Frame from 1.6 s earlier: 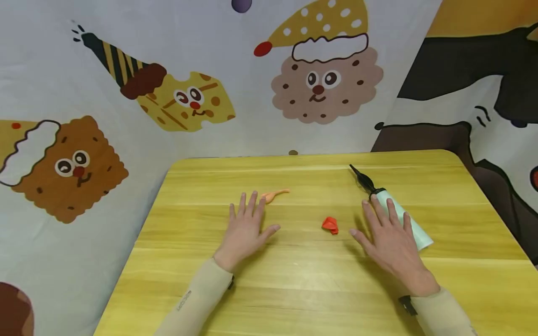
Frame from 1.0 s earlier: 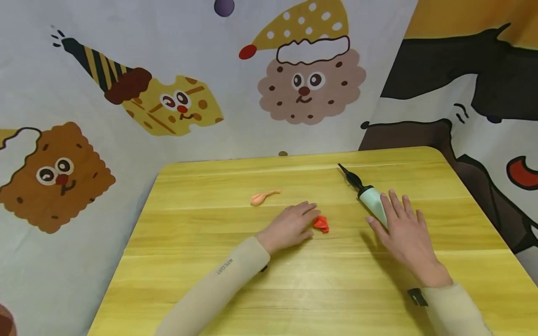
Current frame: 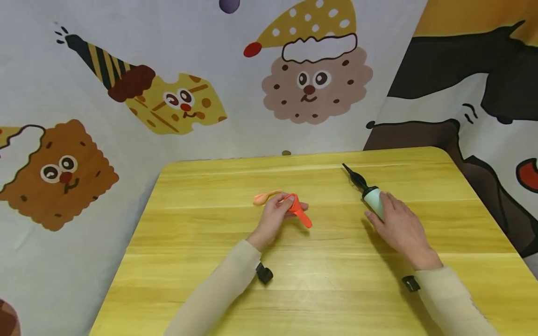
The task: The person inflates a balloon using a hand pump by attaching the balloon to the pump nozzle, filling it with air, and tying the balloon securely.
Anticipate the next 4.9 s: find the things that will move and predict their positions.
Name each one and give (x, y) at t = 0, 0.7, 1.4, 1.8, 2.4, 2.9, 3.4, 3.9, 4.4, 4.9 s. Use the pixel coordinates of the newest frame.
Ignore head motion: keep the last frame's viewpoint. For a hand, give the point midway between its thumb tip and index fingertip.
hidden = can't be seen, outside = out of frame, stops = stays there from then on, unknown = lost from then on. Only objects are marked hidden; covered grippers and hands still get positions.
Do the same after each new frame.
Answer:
red balloon: (298, 209) (270, 204) (262, 196) (261, 194) (263, 195) (263, 193) (262, 193) (267, 194) (267, 194) (264, 187)
mint green hand pump with black nozzle: (375, 201) (373, 201) (342, 225) (331, 234) (327, 234) (325, 233) (320, 231) (314, 229) (313, 227) (310, 225)
left hand: (299, 199) (266, 194) (256, 187) (255, 185) (260, 186) (267, 190) (274, 193) (280, 193) (284, 196) (277, 190)
right hand: (378, 203) (382, 208) (345, 230) (336, 240) (330, 239) (328, 237) (323, 234) (317, 233) (316, 231) (312, 229)

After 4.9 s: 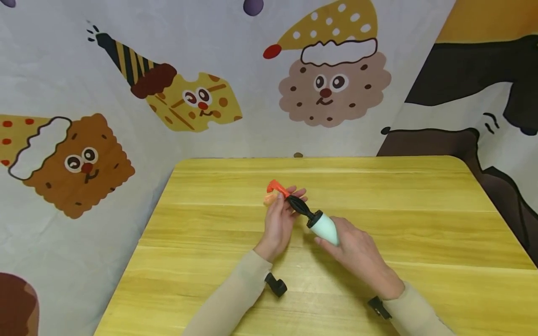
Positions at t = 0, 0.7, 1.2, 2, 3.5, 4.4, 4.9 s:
red balloon: (277, 188) (276, 187) (256, 186) (252, 188) (227, 175) (221, 167) (214, 167)
mint green hand pump with black nozzle: (323, 227) (320, 230) (309, 226) (298, 227) (306, 246) (277, 225) (292, 243)
left hand: (290, 191) (291, 191) (275, 188) (265, 188) (232, 180) (240, 180) (229, 179)
right hand: (324, 232) (321, 235) (320, 241) (304, 242) (315, 259) (287, 239) (302, 258)

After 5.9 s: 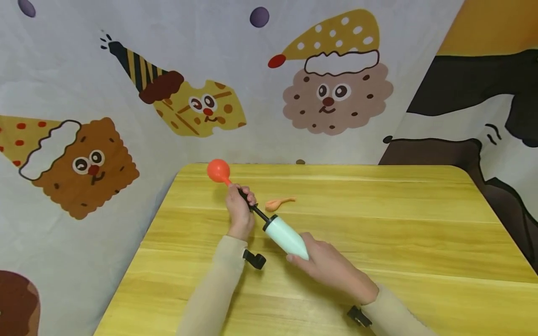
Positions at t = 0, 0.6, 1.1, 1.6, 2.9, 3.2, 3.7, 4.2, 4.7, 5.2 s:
red balloon: (219, 171) (214, 178) (231, 172) (214, 165) (236, 172) (230, 170) (208, 167) (216, 172) (227, 176) (231, 176)
mint green hand pump with black nozzle: (282, 234) (291, 247) (280, 229) (297, 248) (285, 232) (282, 229) (295, 242) (299, 247) (288, 237) (285, 233)
left hand: (236, 185) (235, 190) (250, 190) (234, 180) (255, 192) (249, 188) (228, 180) (232, 185) (247, 192) (248, 191)
right hand: (294, 249) (301, 261) (288, 244) (305, 262) (293, 246) (292, 243) (304, 255) (308, 260) (296, 250) (295, 247)

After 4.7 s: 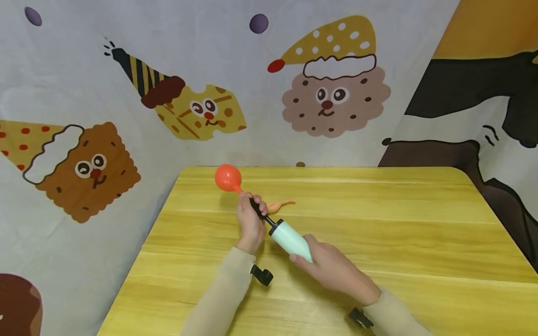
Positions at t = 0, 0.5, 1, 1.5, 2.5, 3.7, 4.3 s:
red balloon: (228, 178) (232, 178) (215, 177) (229, 181) (211, 179) (206, 177) (220, 178)
mint green hand pump with black nozzle: (288, 238) (286, 235) (301, 249) (288, 239) (298, 251) (295, 249) (297, 246)
left hand: (247, 194) (248, 193) (237, 189) (249, 197) (230, 192) (227, 191) (240, 193)
right hand: (297, 251) (295, 248) (309, 259) (296, 251) (309, 263) (305, 259) (306, 257)

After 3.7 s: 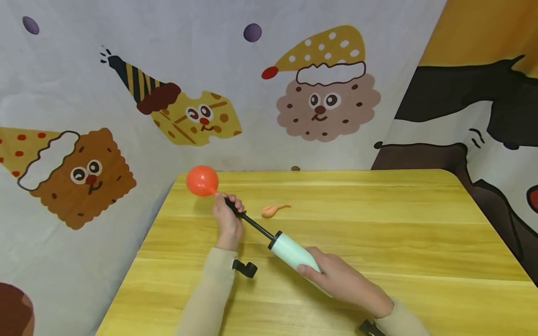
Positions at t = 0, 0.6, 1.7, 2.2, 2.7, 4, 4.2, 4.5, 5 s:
red balloon: (202, 181) (216, 182) (217, 182) (217, 183) (226, 185) (218, 186) (223, 186) (230, 186) (203, 178)
mint green hand pump with black nozzle: (290, 251) (292, 248) (292, 247) (295, 251) (284, 241) (293, 252) (287, 245) (284, 240) (295, 251)
left hand: (223, 195) (236, 197) (237, 195) (236, 198) (247, 202) (241, 202) (247, 204) (253, 205) (226, 193)
right hand: (300, 261) (302, 259) (303, 258) (306, 262) (294, 252) (304, 263) (297, 256) (293, 250) (306, 259)

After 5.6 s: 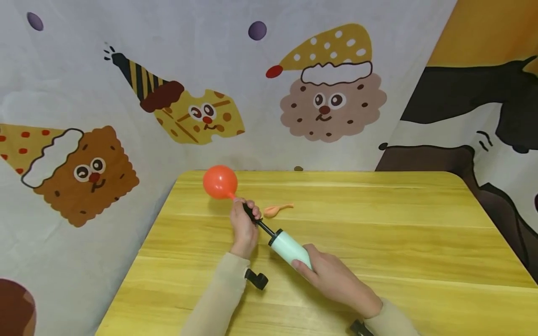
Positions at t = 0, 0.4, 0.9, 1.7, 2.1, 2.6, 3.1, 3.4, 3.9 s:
red balloon: (220, 182) (230, 184) (207, 180) (231, 184) (229, 179) (208, 179) (225, 185) (232, 188) (211, 183)
mint green hand pump with black nozzle: (288, 248) (282, 240) (297, 255) (287, 243) (284, 237) (301, 257) (294, 253) (285, 245) (290, 249)
left hand: (241, 200) (251, 203) (229, 195) (252, 204) (248, 198) (229, 194) (244, 204) (252, 208) (235, 197)
right hand: (298, 258) (292, 249) (309, 265) (298, 254) (294, 252) (311, 270) (303, 267) (294, 258) (300, 262)

